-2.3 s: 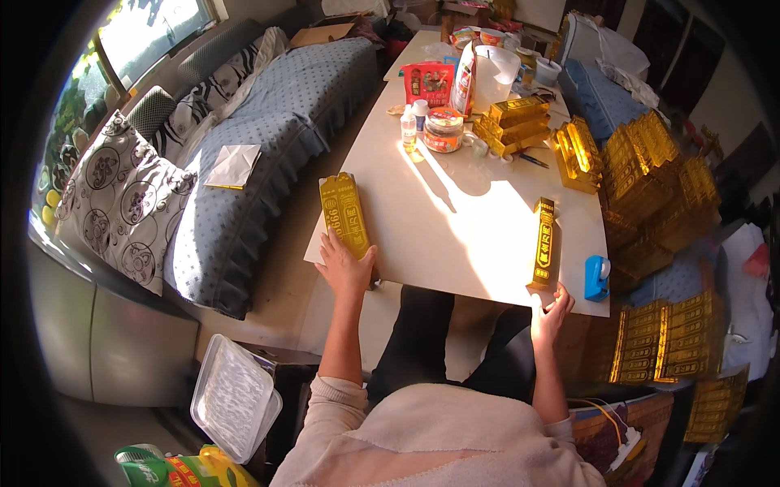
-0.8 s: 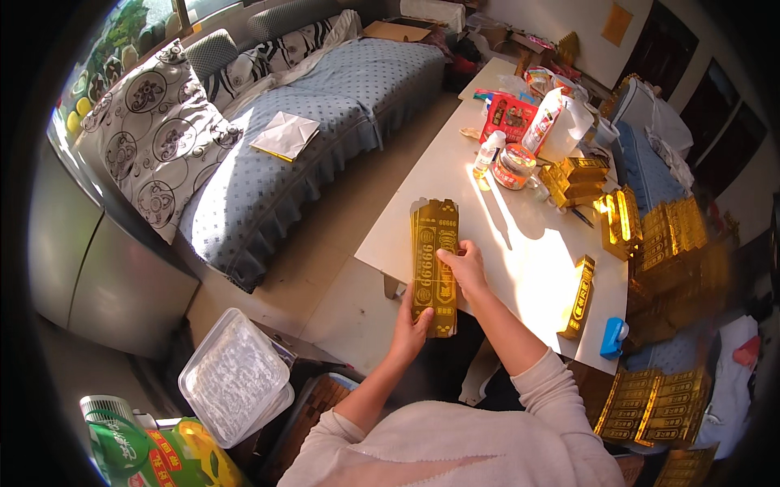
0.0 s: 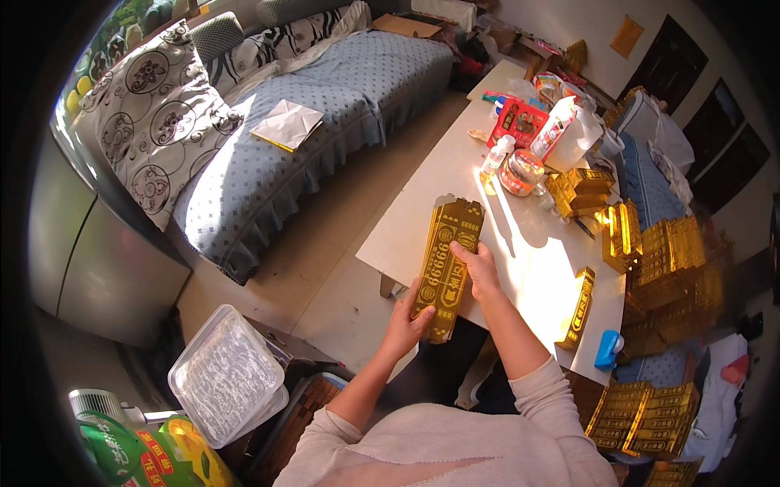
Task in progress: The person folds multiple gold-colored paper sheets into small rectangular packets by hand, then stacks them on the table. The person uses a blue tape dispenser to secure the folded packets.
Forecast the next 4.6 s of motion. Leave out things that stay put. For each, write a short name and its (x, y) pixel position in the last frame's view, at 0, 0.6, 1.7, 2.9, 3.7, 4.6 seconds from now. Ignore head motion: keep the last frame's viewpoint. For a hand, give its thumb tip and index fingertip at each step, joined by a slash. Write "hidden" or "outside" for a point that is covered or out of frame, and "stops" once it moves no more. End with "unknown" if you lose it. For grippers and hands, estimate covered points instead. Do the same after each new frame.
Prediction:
stack of flat gold paper sheets: (447, 268) (459, 253) (431, 253) (434, 257) stops
left hand: (430, 307)/(416, 277) (413, 303)/(417, 291) (428, 307)/(397, 274) (411, 287)/(399, 265) stops
right hand: (453, 242)/(459, 238) (479, 223)/(479, 212) (423, 269)/(451, 250) (439, 274)/(435, 263) (445, 312)/(447, 281) (441, 308)/(442, 295)

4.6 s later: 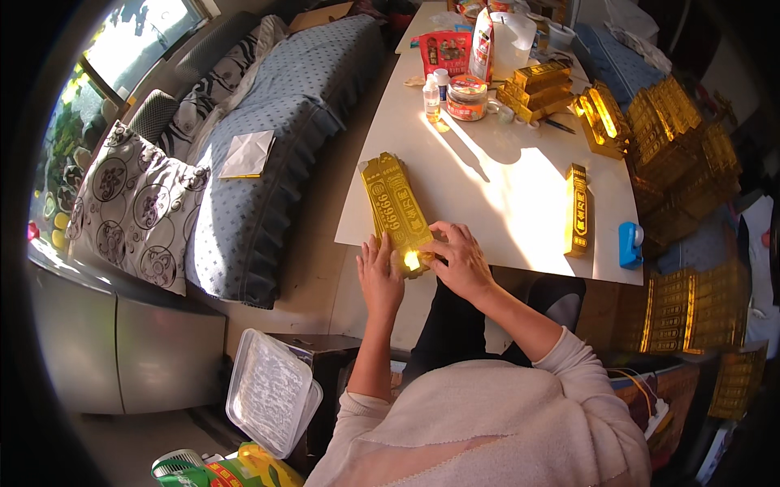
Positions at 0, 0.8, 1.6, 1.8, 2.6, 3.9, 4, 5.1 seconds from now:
stack of flat gold paper sheets: (395, 213) (415, 215) stops
gold paper packet: (397, 213) (411, 213) (465, 234) (468, 239) (473, 256) (473, 313) stops
left hand: (393, 251)/(383, 233) (408, 207)/(442, 215) (445, 186)/(452, 192) (469, 203)/(465, 201) (472, 210)/(457, 193) (473, 298)/(473, 273) (473, 298)/(472, 273) (486, 321)/(471, 296)
right hand: (429, 259)/(425, 246) (470, 261)/(470, 252) (505, 300)/(495, 277) (506, 301)/(507, 272) (485, 315)/(487, 304) (478, 310)/(477, 285) (479, 307)/(477, 285) (486, 302)/(493, 298)

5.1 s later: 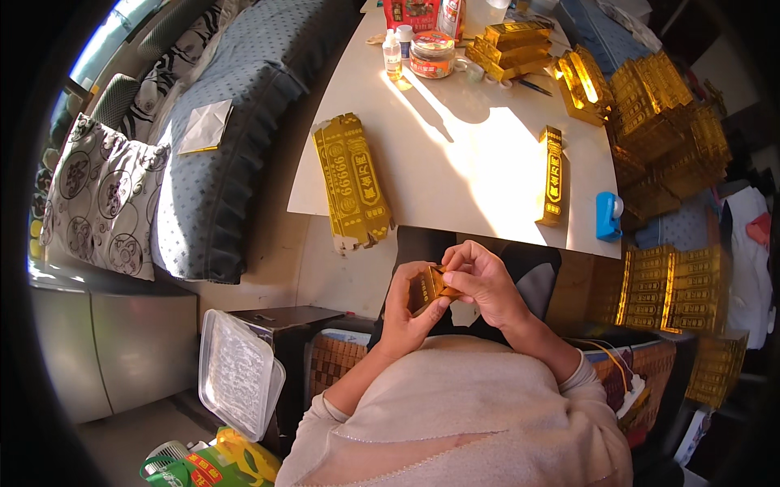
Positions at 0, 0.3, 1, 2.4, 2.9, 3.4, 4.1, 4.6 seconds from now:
gold paper packet: (431, 289) (437, 289) (491, 223) (429, 290) (434, 294) (435, 295) stops
left hand: (445, 296)/(429, 267) (456, 300)/(438, 268) (445, 291)/(485, 258) (437, 292)/(437, 273) (440, 298)/(442, 278) (438, 291)/(437, 281) (466, 318)/(444, 271) (469, 313)/(448, 267)
right hand: (446, 275)/(453, 270) (451, 278)/(461, 273) (498, 253)/(485, 215) (444, 289)/(444, 266) (447, 291)/(443, 265) (465, 279)/(452, 257) (452, 285)/(460, 282) (456, 283)/(461, 274)

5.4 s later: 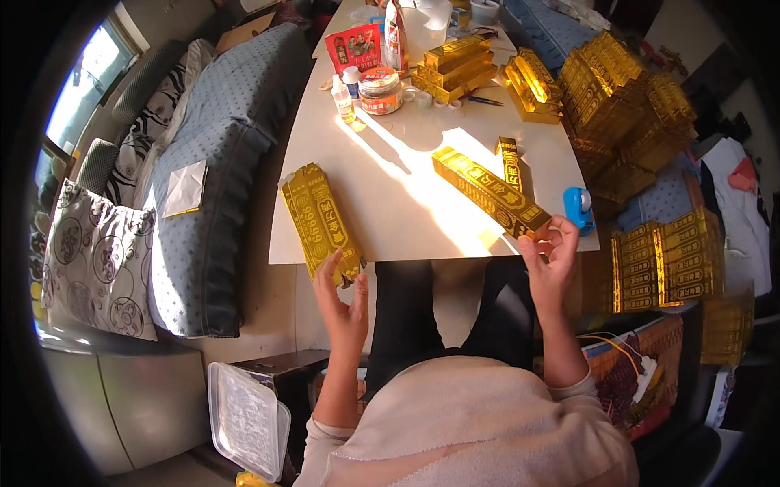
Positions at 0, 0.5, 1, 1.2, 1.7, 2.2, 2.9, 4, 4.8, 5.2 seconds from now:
stack of flat gold paper sheets: (321, 224) (319, 221) (319, 218) (317, 218) (318, 225) (319, 227) (311, 229) (307, 242) stops
gold paper packet: hidden hidden hidden hidden (310, 218) (318, 224) (319, 223) (283, 234) (323, 230) (316, 230)
left hand: (364, 274)/(340, 253) (351, 266)/(316, 244) (365, 255)/(307, 231) (356, 258)/(296, 237) (344, 256)/(291, 246) (327, 263)/(300, 252) (328, 276)/(313, 260) (328, 252)/(337, 239) (340, 247)/(373, 233) (333, 260)/(374, 224)
right hand: (521, 239)/(548, 218) (477, 246)/(500, 215) (471, 249)/(489, 228) (467, 256)/(478, 237) (452, 267)/(458, 246) (395, 270)/(397, 255) (350, 267)/(349, 241) (371, 291)/(351, 282) (390, 296)/(390, 286) (395, 297)/(394, 290)

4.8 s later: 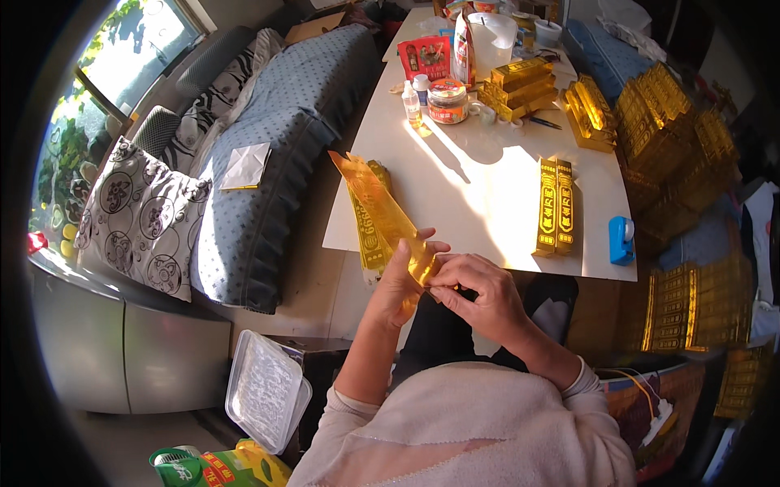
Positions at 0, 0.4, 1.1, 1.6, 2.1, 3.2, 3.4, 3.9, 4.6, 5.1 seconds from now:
gold paper packet: (385, 219) (380, 218) (372, 222) (386, 235) (383, 213) (409, 231) (412, 231) (432, 239) (448, 237) (448, 239)
left hand: (399, 236)/(429, 231) (392, 246)/(433, 222) (405, 249)/(432, 222) (408, 236)/(424, 221) (441, 251)/(443, 235) (424, 222)/(433, 228) (433, 221)/(440, 222) (426, 210)/(431, 205) (468, 232)/(454, 231) (463, 233)/(452, 235)
right hand: (437, 290)/(440, 280) (442, 291)/(443, 284) (453, 282)/(448, 263) (462, 280)/(461, 267) (459, 286)/(458, 266) (478, 280)/(476, 267) (476, 280)/(458, 259) (486, 284)/(476, 260) (493, 287)/(500, 287) (491, 289)/(502, 299)

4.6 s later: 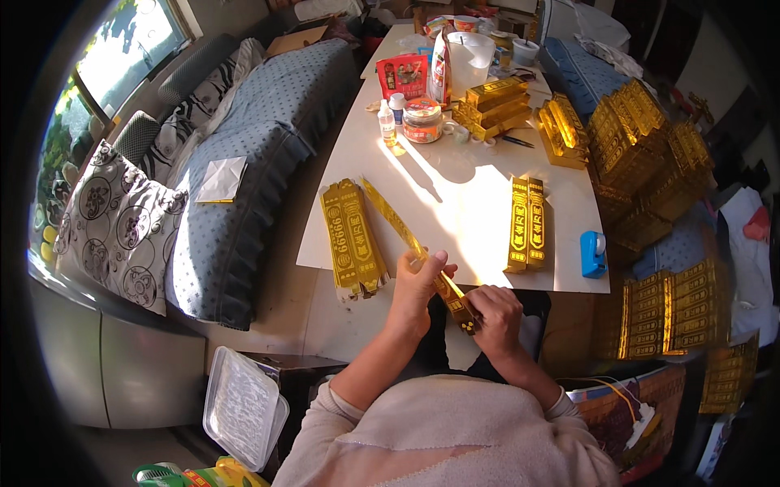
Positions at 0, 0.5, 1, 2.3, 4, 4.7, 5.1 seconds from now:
gold paper packet: (420, 256) (421, 258) (439, 262) (434, 299) (415, 335) (424, 329) (421, 332)
left hand: (441, 251)/(427, 250) (436, 252)/(425, 254) (457, 286)/(451, 270) (446, 332)/(435, 301) (411, 311)/(410, 291) (429, 328)/(423, 319) (443, 345)/(421, 312)
right hand: (466, 304)/(473, 303) (464, 306)/(475, 316) (481, 291)/(480, 268) (430, 293)/(441, 251) (414, 332)/(412, 302) (440, 313)/(428, 310) (433, 321)/(436, 316)

